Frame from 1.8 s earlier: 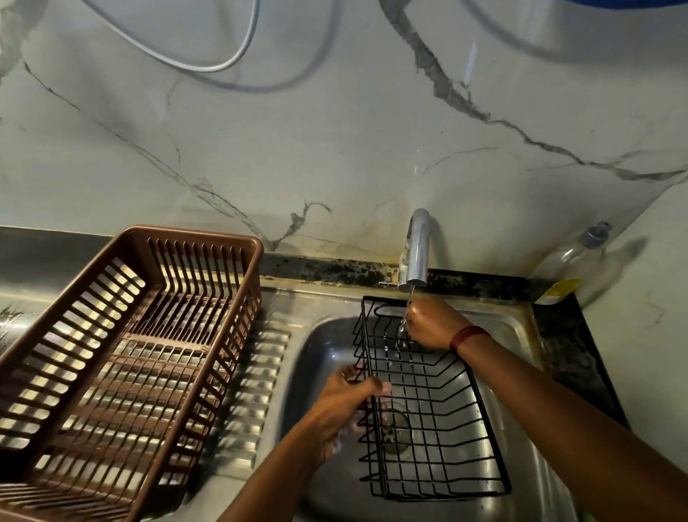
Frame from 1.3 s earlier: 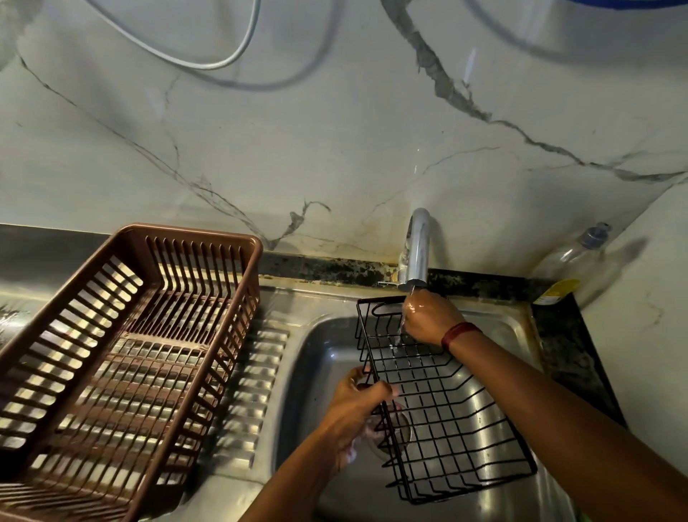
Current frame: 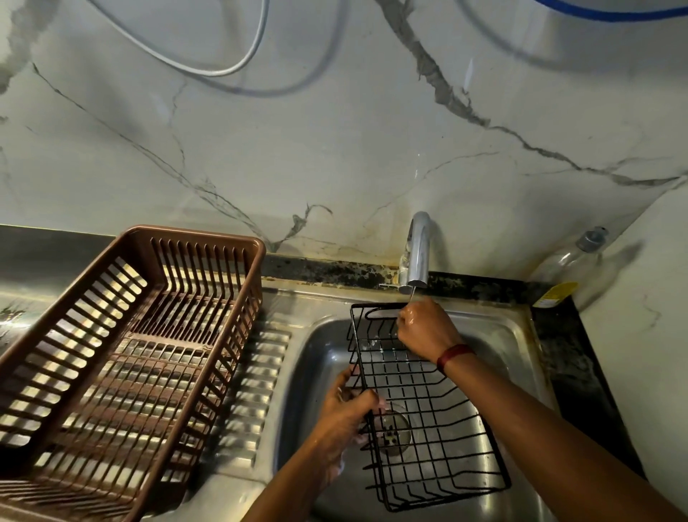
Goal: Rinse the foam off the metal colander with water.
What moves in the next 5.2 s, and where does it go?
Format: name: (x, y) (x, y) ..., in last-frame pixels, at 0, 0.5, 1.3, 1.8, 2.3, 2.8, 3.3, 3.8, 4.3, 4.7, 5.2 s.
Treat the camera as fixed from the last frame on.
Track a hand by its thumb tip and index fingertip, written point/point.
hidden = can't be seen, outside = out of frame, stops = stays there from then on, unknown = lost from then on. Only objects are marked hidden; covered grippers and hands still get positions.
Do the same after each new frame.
black wire basket colander: (419, 407) (424, 407) (412, 394) (438, 408) (425, 379) (435, 366) (462, 366) (443, 352) (434, 362) (404, 368) (393, 354)
left hand: (395, 407)/(360, 367) (398, 402)/(363, 363) (348, 355)/(343, 360) (361, 357)/(353, 362) (369, 391)/(360, 390) (378, 378)/(373, 372) (406, 369)/(397, 362) (394, 361)/(385, 356) (381, 374)/(373, 366) (351, 385)/(348, 373) (338, 381)/(339, 366)
right hand: (406, 318)/(403, 330) (389, 337)/(377, 337) (437, 361)/(434, 369) (434, 351)/(437, 361) (408, 330)/(417, 329) (403, 319)/(393, 329) (412, 323)/(414, 333) (382, 315)/(376, 326) (385, 322)/(380, 332) (393, 323)/(393, 333) (398, 306)/(398, 314)

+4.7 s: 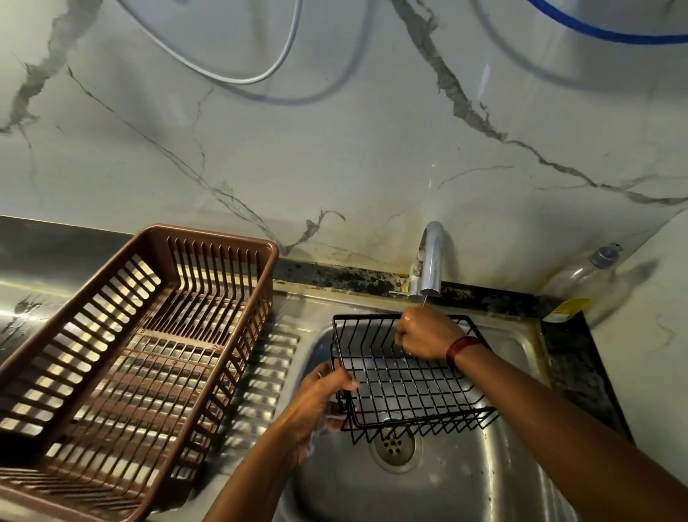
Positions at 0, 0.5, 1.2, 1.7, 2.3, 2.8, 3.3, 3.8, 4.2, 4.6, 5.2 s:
black wire basket colander: (413, 377) (402, 361) (405, 373) (397, 372) (402, 391) (417, 415) (425, 402) (428, 406) (438, 401) (443, 403) (430, 399)
left hand: (361, 390)/(357, 379) (349, 386)/(348, 371) (349, 390)/(345, 372) (339, 395)/(334, 369) (362, 424)/(332, 381) (370, 361)/(369, 376) (376, 383)/(373, 383) (385, 391)/(379, 386) (393, 392)/(384, 384) (395, 396)/(383, 384) (397, 407)/(380, 380)
right hand: (403, 331)/(402, 341) (408, 315)/(408, 322) (408, 329)/(402, 336) (448, 316)/(434, 312) (454, 348)/(458, 356) (433, 318)/(438, 335) (410, 317)/(399, 318) (430, 328)/(429, 332) (416, 325)/(414, 333) (408, 324)/(404, 331) (420, 319)/(416, 322)

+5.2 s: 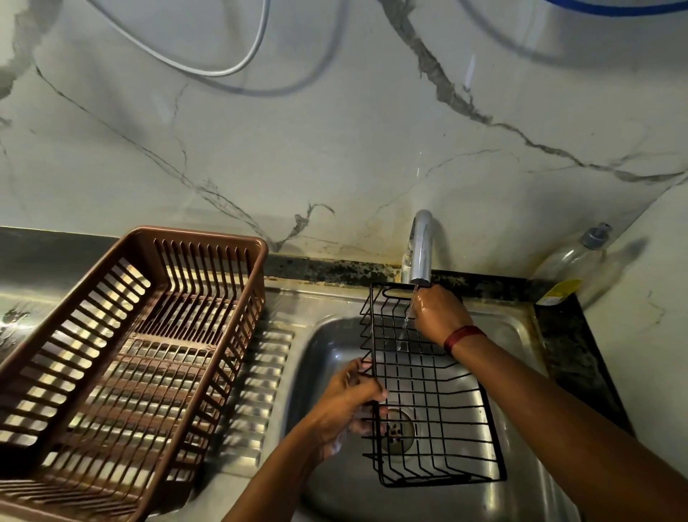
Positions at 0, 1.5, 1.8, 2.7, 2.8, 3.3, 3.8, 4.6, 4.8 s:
black wire basket colander: (426, 387) (423, 375) (419, 364) (401, 353) (396, 347) (381, 347) (398, 361) (415, 382) (405, 384)
left hand: (392, 398)/(375, 371) (393, 393)/(385, 365) (388, 374)/(375, 358) (377, 375)/(365, 346) (375, 377)/(361, 345) (371, 382)/(348, 358) (365, 376)/(348, 370) (329, 382)/(350, 382) (337, 412)/(346, 390)
right hand: (413, 309)/(410, 312) (383, 380)/(393, 336) (385, 385)/(400, 336) (378, 411)/(357, 359) (383, 384)/(375, 331) (412, 387)/(406, 357) (438, 441)/(434, 434) (471, 338)/(451, 329) (442, 317)/(437, 320)

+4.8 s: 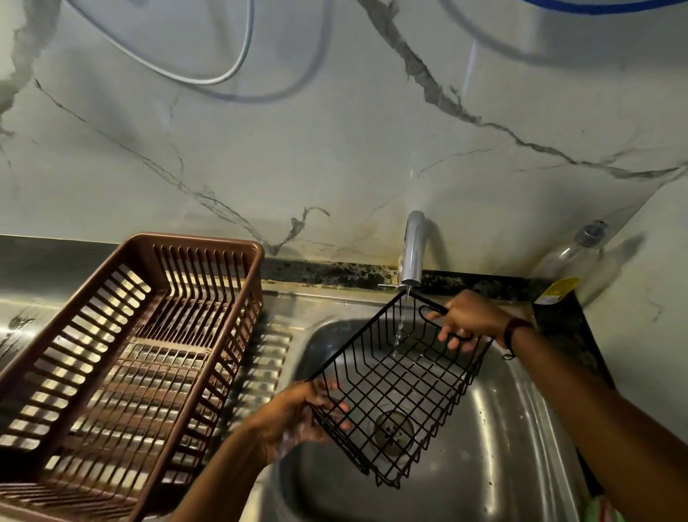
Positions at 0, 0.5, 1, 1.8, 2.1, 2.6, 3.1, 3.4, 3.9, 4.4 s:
black wire basket colander: (400, 385) (400, 387) (400, 367) (404, 368) (409, 369) (395, 373) (403, 386) (408, 396) (405, 401) (383, 401)
left hand: (331, 413)/(342, 392) (360, 449)/(343, 394) (357, 440)/(345, 382) (367, 449)/(352, 386) (367, 442)/(340, 383) (358, 455)/(354, 396) (349, 452)/(358, 403) (351, 454)/(355, 412) (355, 462)/(356, 417) (333, 446)/(336, 415)
right hand: (437, 318)/(433, 320) (372, 371)/(384, 328) (368, 341)/(399, 315) (391, 328)/(418, 313) (381, 328)/(405, 309) (361, 358)/(372, 350) (385, 303)/(387, 310) (399, 313)/(397, 323) (392, 317)/(397, 328) (408, 400)/(404, 395)

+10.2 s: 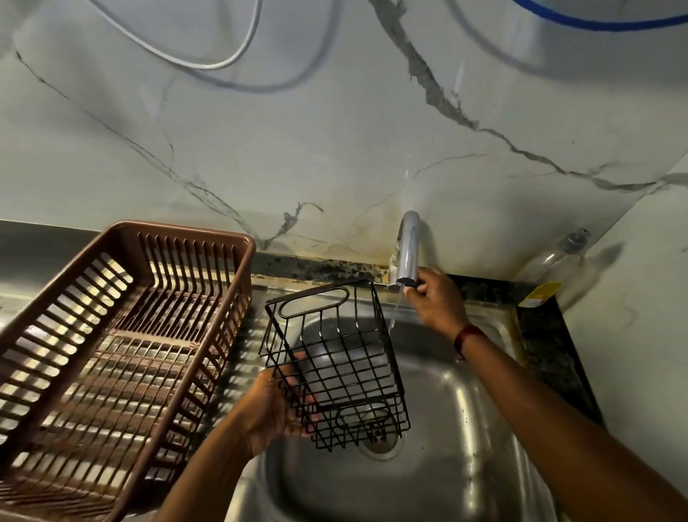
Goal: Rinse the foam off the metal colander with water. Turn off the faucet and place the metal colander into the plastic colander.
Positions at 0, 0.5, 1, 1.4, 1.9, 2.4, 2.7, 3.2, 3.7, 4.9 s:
black wire basket colander: (338, 364) (334, 363) (333, 364) (335, 362) (351, 384) (370, 400) (326, 385) (255, 391) (186, 403) (44, 364)
left hand: (284, 370)/(309, 367) (281, 365)/(306, 379) (284, 365)/(304, 377) (288, 363)/(307, 376) (314, 376)/(325, 395) (332, 423)/(312, 390) (296, 440)/(283, 425) (219, 490)/(251, 415) (112, 480)/(147, 428) outside/(6, 323)
right hand: (402, 289)/(406, 274) (387, 296)/(390, 274) (386, 287)/(400, 283) (397, 308)/(399, 293) (415, 359)/(399, 353) (439, 389)/(420, 373) (416, 433)/(422, 418) (270, 434)/(290, 416) (192, 441)/(238, 426) (12, 355)/(63, 312)

